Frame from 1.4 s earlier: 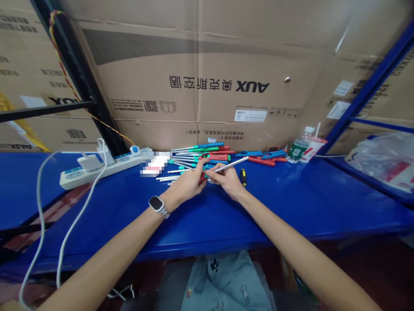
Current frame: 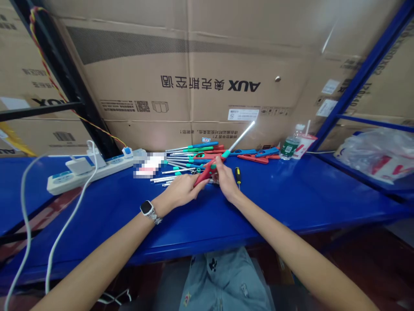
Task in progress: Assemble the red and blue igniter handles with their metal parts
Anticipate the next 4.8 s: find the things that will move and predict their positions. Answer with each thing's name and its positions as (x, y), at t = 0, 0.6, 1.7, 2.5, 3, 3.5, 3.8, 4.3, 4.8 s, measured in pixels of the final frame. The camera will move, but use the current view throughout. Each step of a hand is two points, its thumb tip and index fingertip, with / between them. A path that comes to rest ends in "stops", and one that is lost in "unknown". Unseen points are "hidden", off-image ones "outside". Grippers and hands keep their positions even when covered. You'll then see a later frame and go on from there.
red igniter with metal tube: (219, 161) (176, 184) (200, 191) (175, 196) stops
black and yellow screwdriver: (238, 180) (238, 180) (237, 173) (198, 155) (204, 163) (209, 160) (205, 168) (205, 167) (213, 159)
left hand: (209, 181)/(199, 191) (185, 176)/(177, 191) (215, 193)/(209, 191) (176, 164)/(176, 170) (191, 178)/(190, 180) (193, 182)/(194, 180) (194, 182)/(195, 179) (195, 178)/(194, 178) (201, 183)/(200, 180)
right hand: (217, 157)/(207, 173) (195, 194)/(194, 186) (233, 171)/(235, 159) (192, 155)/(198, 157) (198, 166)/(203, 166) (202, 159)/(207, 161) (200, 169)/(203, 170) (199, 169)/(204, 170) (206, 156)/(212, 160)

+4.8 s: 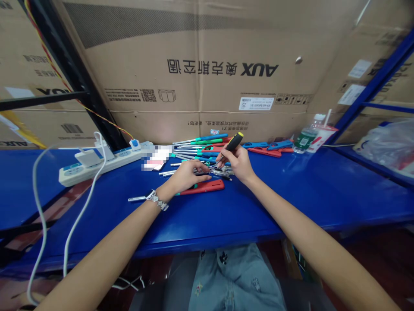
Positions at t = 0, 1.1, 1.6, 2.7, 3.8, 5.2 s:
red igniter with metal tube: (191, 190) (191, 190) (191, 190) (209, 184) stops
left hand: (211, 176)/(210, 173) (211, 173)/(210, 174) (213, 173)/(212, 176) (221, 187)/(216, 184) stops
right hand: (218, 147)/(223, 151) (221, 147)/(226, 151) (224, 145)/(227, 150) (220, 153)/(224, 155) (216, 156)/(220, 156) (216, 160)/(216, 161)

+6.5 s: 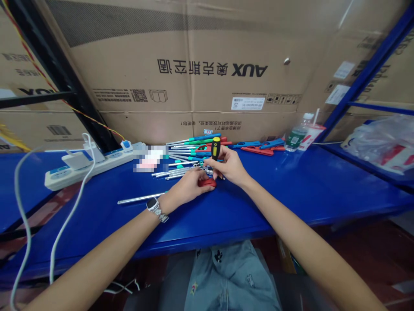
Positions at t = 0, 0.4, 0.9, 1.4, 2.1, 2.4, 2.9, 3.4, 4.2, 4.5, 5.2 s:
black and yellow screwdriver: (215, 156) (214, 156) (214, 157) (214, 155) (213, 156) (215, 157) (214, 157) (215, 156) (214, 157) (213, 154) (235, 163)
right hand: (202, 160)/(210, 159) (207, 161)/(210, 161) (208, 162)/(210, 161) (208, 161)/(206, 160) (205, 162)/(208, 161) (202, 159)/(211, 157) (200, 160)/(213, 158) (208, 160)/(212, 161) (202, 161)/(218, 161) (209, 158)/(210, 159) (230, 160)/(239, 169)

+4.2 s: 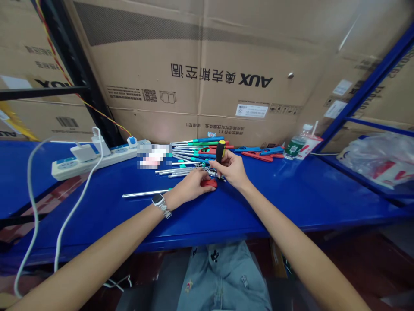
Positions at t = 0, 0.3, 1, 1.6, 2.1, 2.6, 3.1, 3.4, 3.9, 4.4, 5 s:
red igniter with metal tube: (202, 184) (203, 183) (205, 186) (211, 184) (205, 147) stops
black and yellow screwdriver: (219, 159) (218, 156) (237, 166) (242, 172) (245, 177) stops
blue handle shell half: hidden hidden hidden hidden hidden hidden hidden hidden (269, 152) (254, 151) (205, 187)
blue handle shell half: hidden hidden hidden hidden hidden hidden hidden hidden (270, 149) (256, 145) (205, 182)
left hand: (214, 188)/(209, 185) (215, 187)/(209, 185) (220, 190)/(214, 186) (213, 188)/(214, 181) (194, 145)/(195, 145) (195, 148)/(197, 143) (236, 149)/(236, 149) (249, 154)/(251, 150) (267, 153)/(265, 150) (249, 152)/(249, 149) (197, 190)/(198, 189)
right hand: (208, 162)/(222, 163) (215, 160)/(214, 161) (233, 163)/(240, 172) (218, 180)/(217, 172) (220, 152)/(217, 147) (225, 148)/(222, 142) (259, 157)/(254, 152) (267, 156)/(259, 148) (278, 158)/(273, 143) (265, 159)/(258, 149) (214, 188)/(207, 179)

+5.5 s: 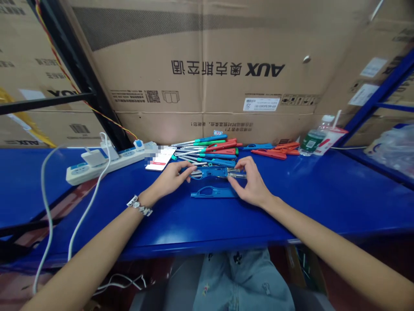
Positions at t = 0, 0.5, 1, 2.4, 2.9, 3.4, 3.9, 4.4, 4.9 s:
blue handle shell half: (214, 193) (212, 181) (214, 195) (214, 195) (214, 195) (214, 195) (214, 195) (216, 197) (218, 198)
blue handle shell half: (213, 173) (213, 163) (213, 156) (214, 161) (216, 163) stops
metal igniter tube with wired mechanism: hidden hidden hidden hidden hidden (208, 175) (205, 184) (204, 189) (206, 190)
left hand: (197, 166)/(192, 176) (194, 171)/(189, 183) (200, 181)/(198, 183) (196, 166)/(197, 167) (205, 170)/(204, 172) (205, 175)/(199, 182) (202, 180)/(194, 190) (213, 196)/(214, 190) (217, 202)/(215, 191)
right hand: (228, 178)/(230, 170) (232, 183)/(229, 174) (217, 156)/(216, 152) (224, 160)/(224, 159) (228, 170)/(225, 167) (221, 182)/(222, 180) (224, 191)/(221, 190) (223, 193)/(221, 192) (225, 194)/(226, 196)

